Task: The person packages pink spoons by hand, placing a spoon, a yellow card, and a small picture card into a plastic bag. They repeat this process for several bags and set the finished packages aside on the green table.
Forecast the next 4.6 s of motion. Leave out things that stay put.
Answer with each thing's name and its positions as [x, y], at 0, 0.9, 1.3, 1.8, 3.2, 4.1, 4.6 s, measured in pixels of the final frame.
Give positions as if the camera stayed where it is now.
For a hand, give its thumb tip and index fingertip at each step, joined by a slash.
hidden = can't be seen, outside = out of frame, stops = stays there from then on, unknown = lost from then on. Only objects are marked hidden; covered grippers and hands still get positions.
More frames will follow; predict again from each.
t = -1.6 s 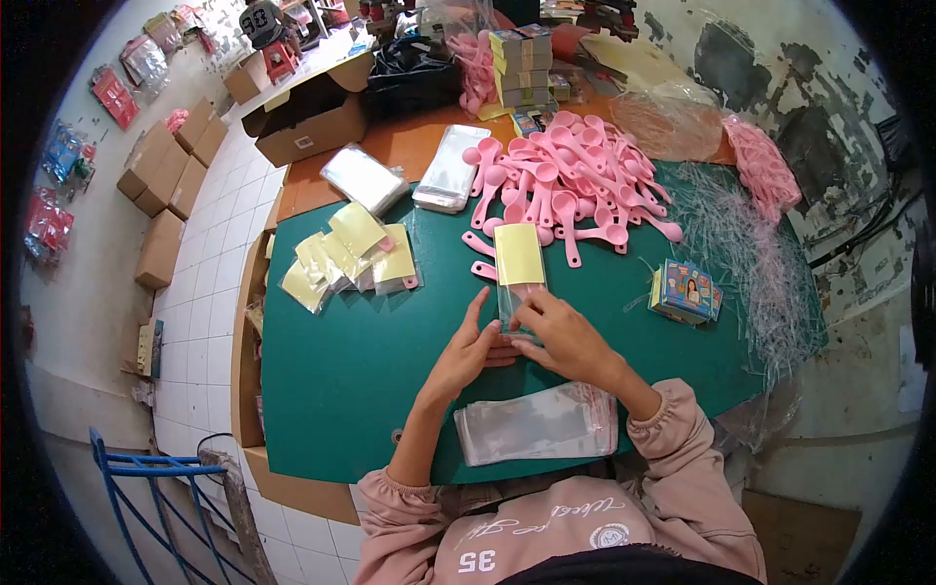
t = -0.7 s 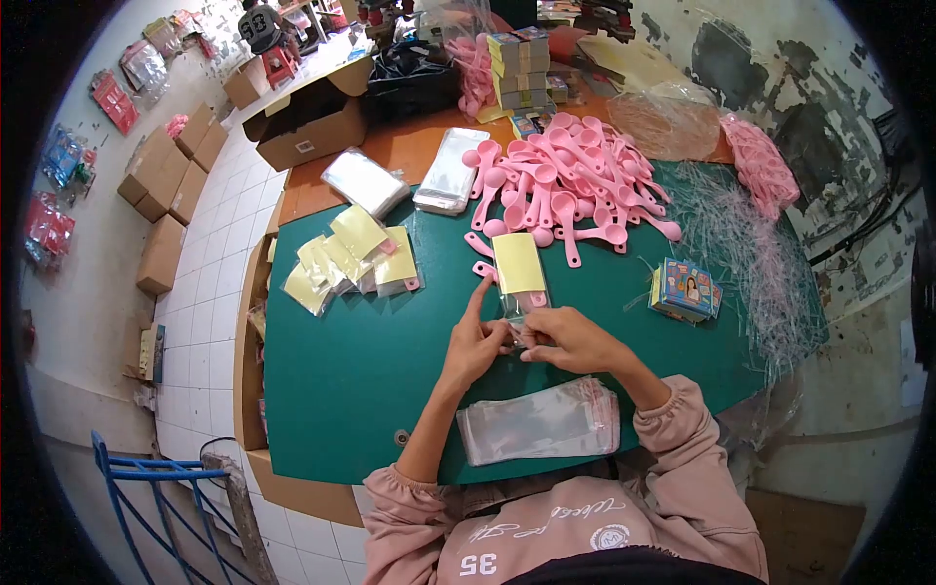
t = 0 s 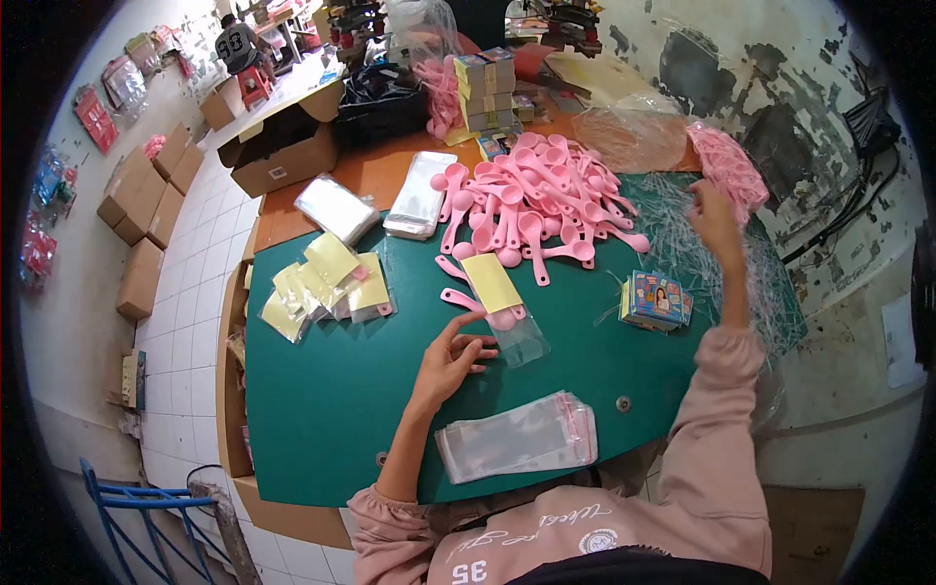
clear packet with yellow card and pink spoon: [499, 297] [495, 292] [488, 293] [489, 290] [318, 303] stops
pink plastic spoon: [465, 301] [465, 301] [465, 301] [465, 301] [544, 288] [567, 357] [548, 332]
clear plastic bag: hidden hidden hidden hidden [522, 432] [512, 369] [498, 378]
left hand: [478, 342]/[475, 310] [483, 343]/[484, 327] [481, 343]/[475, 338] [475, 331]/[466, 329] [539, 406]/[534, 388] [507, 363]/[502, 357] [507, 359]/[505, 344]
right hand: [690, 213]/[691, 190] [523, 331]/[524, 318] [515, 320]/[517, 321] [517, 315]/[521, 310] [562, 301]/[551, 273] [586, 335]/[580, 320] [575, 306]/[593, 297]

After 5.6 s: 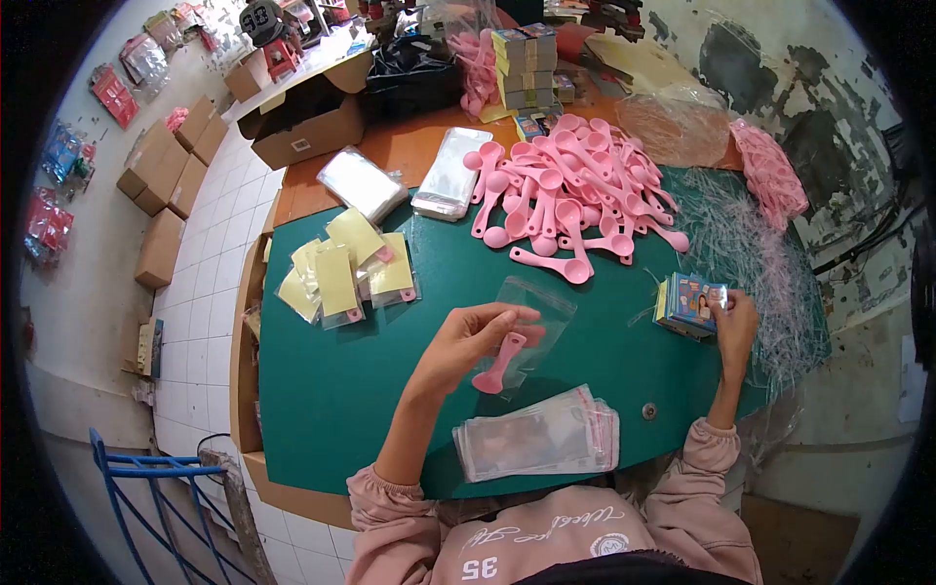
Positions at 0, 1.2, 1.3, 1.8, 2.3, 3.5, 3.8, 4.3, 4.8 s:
pink plastic spoon: [500, 363] [519, 388] [518, 391] [541, 346] [525, 326] [526, 339] stops
clear plastic bag: [524, 333] [536, 368] [534, 371] [546, 334] [502, 309] [507, 322] stops
picture card with yellow back: [695, 301] [545, 360] [537, 363] [534, 329] [498, 295] [503, 303] stops
left hand: [515, 312]/[533, 317] [557, 351]/[552, 293] [547, 353]/[541, 294] [512, 363]/[518, 313] [490, 356]/[479, 325] [492, 364]/[508, 353] stops
right hand: [713, 296]/[722, 295] [560, 354]/[570, 336] [567, 349]/[575, 338] [571, 328]/[572, 322] [537, 380]/[526, 355] [670, 236]/[671, 218] [560, 389]/[552, 372] [681, 217]/[678, 201] [535, 363]/[533, 336]

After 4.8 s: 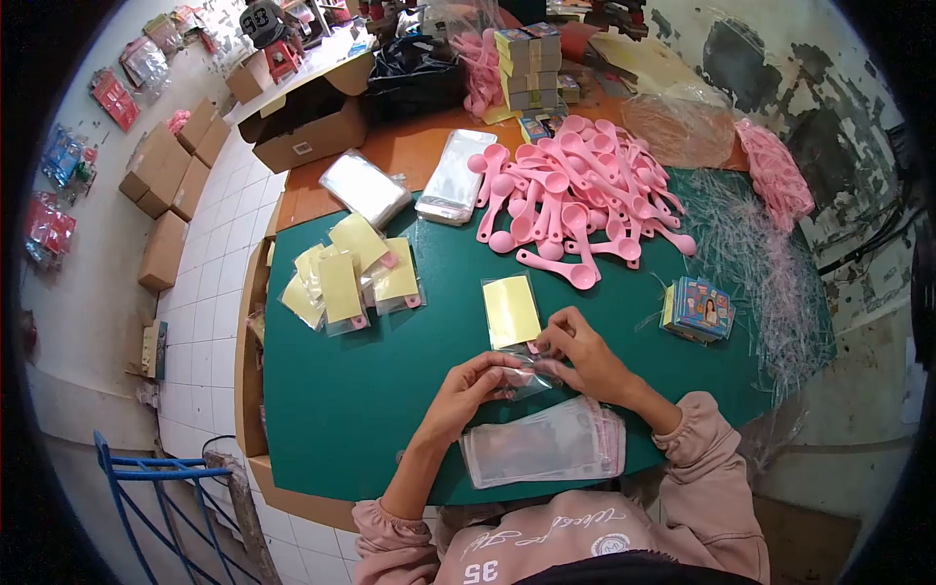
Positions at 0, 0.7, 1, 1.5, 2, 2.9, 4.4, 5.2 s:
pile of yellow-card packets: [357, 266] [357, 266] [357, 266] [357, 266] [357, 266] [251, 331] hidden hidden
pink plastic spoon: [534, 347] [545, 347] [545, 345] [545, 351] [510, 349] hidden hidden hidden
clear plastic bag: [516, 326] [516, 318] [514, 317] [515, 322] [480, 316] hidden hidden hidden
picture card with yellow back: [512, 312] [513, 312] [513, 312] [514, 316] [477, 308] hidden hidden hidden
pink plastic spoon: [559, 268] [559, 268] [559, 268] [559, 268] [559, 268] [559, 268] [588, 309] [558, 349]
left hand: [501, 369]/[517, 365] [510, 370]/[505, 365] [509, 365]/[504, 364] [507, 363]/[500, 349] [471, 349]/[480, 328] [279, 356]/[253, 329] [529, 341]/[520, 322] [539, 341]/[554, 354]
right hand: [541, 370]/[539, 343] [550, 344]/[551, 346] [551, 335]/[552, 337] [550, 340]/[548, 325] [544, 350]/[533, 327] [545, 351]/[538, 341] [610, 285]/[617, 271] [586, 309]/[586, 298]

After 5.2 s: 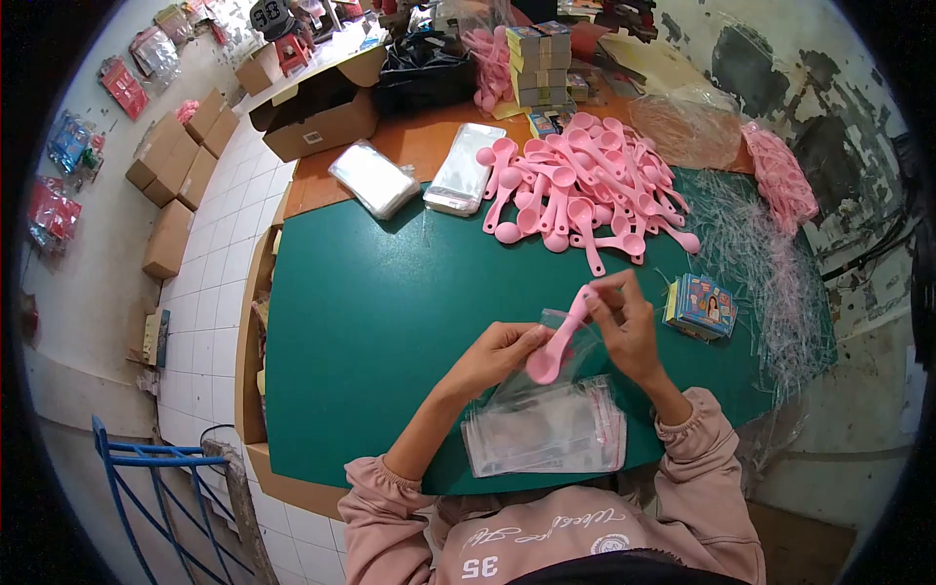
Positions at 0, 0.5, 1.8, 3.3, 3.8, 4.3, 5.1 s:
pink plastic spoon: [562, 338] [508, 367] [514, 372] [519, 376] [514, 368] [538, 367] hidden
clear plastic bag: [544, 360] [531, 339] [539, 359] [534, 368] [543, 346] [555, 350] [528, 296]
picture card with yellow back: [706, 304] [702, 303] [583, 326] [537, 361] [539, 344] [542, 347] [527, 276]
left hand: [543, 331]/[558, 344] [515, 304]/[541, 316] [551, 325]/[556, 332] [547, 334]/[549, 309] [537, 336]/[527, 339] [534, 355]/[532, 324] [506, 339]/[493, 309]
right hand: [590, 298]/[590, 289] [730, 296]/[743, 287] [599, 309]/[610, 297] [569, 344]/[557, 331] [577, 325]/[567, 311] [569, 339]/[566, 323] [547, 361]/[540, 340]

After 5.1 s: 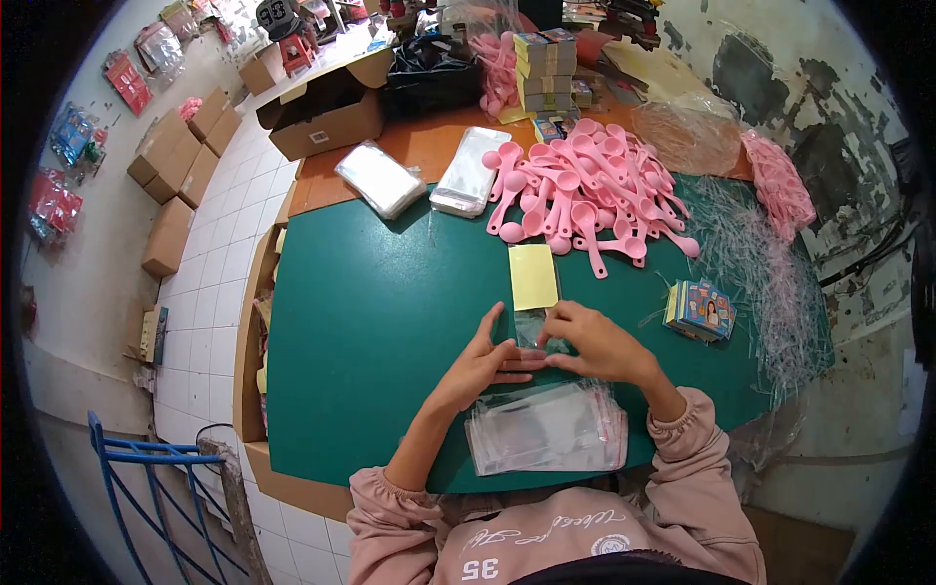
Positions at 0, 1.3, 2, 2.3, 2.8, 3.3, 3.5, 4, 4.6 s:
pink plastic spoon: hidden [549, 322] [565, 327] [565, 326] [563, 326] [447, 306] stops
clear plastic bag: [534, 295] [536, 303] [546, 297] [544, 295] [542, 295] [429, 283] stops
picture card with yellow back: [532, 276] [532, 283] [543, 289] [543, 289] [540, 288] [425, 275] stops
pink plastic spoon: [589, 237] [589, 237] [589, 237] [589, 237] [589, 237] [594, 248] [600, 263] [611, 299] [596, 303]
clear plastic bag: hidden hidden hidden hidden hidden hidden [548, 415] [556, 357] [542, 363]
left hand: [511, 338]/[498, 309] [518, 340]/[534, 337] [532, 345]/[531, 336] [531, 343]/[526, 339] [531, 335]/[527, 312] [499, 348]/[495, 323] [572, 392]/[567, 373] [555, 344]/[549, 332] [547, 338]/[543, 319]
right hand: [551, 360]/[545, 339] [689, 241]/[695, 204] [571, 335]/[574, 332] [571, 322]/[574, 321] [569, 318]/[571, 309] [605, 271]/[609, 256] [623, 275]/[623, 264] [638, 273]/[644, 260] [620, 288]/[627, 274]

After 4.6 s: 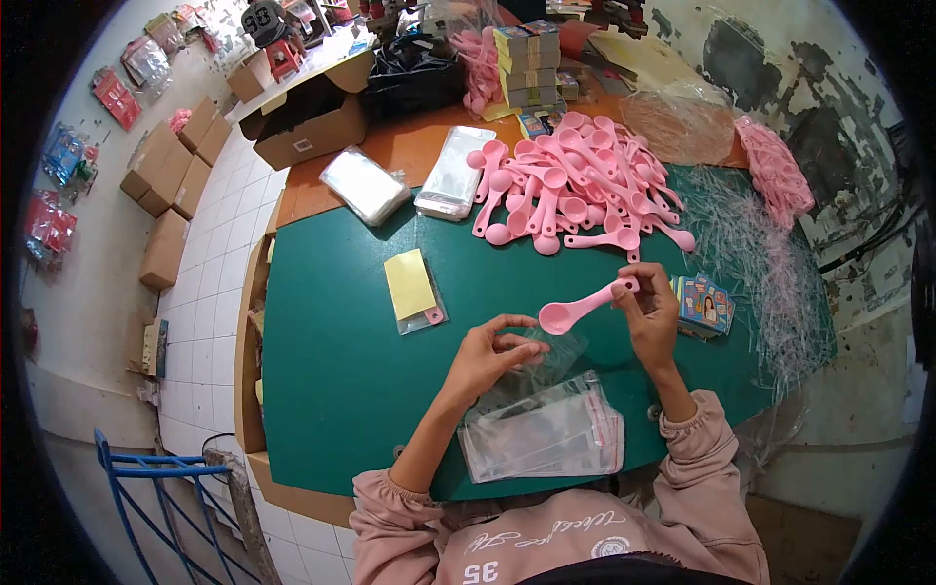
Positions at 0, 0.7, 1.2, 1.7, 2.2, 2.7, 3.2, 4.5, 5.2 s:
pink plastic spoon: [585, 306] [534, 359] [502, 379] [504, 381] [498, 385] [511, 400] [529, 377] [539, 330] [539, 338]
clear plastic bag: [532, 369] [537, 355] [523, 341] [535, 350] [526, 365] [529, 386] [539, 363] [531, 312] [527, 318]
picture card with yellow back: [705, 304] [705, 304] [701, 305] [663, 290] [587, 313] [539, 376] [531, 357] [530, 287] [525, 300]
left hand: [537, 344]/[533, 323] [537, 340]/[555, 355] [521, 320]/[544, 329] [537, 330]/[554, 338] [529, 332]/[543, 349] [553, 361]/[550, 304] [512, 391]/[525, 333] [510, 376]/[504, 330] [509, 364]/[501, 324]
right hand: [610, 289]/[617, 275] [577, 315]/[576, 310] [730, 308]/[740, 307] [696, 288]/[698, 279] [623, 304]/[627, 288] [556, 369]/[557, 349] [568, 358]/[568, 352] [548, 287]/[558, 253] [520, 393]/[521, 379]

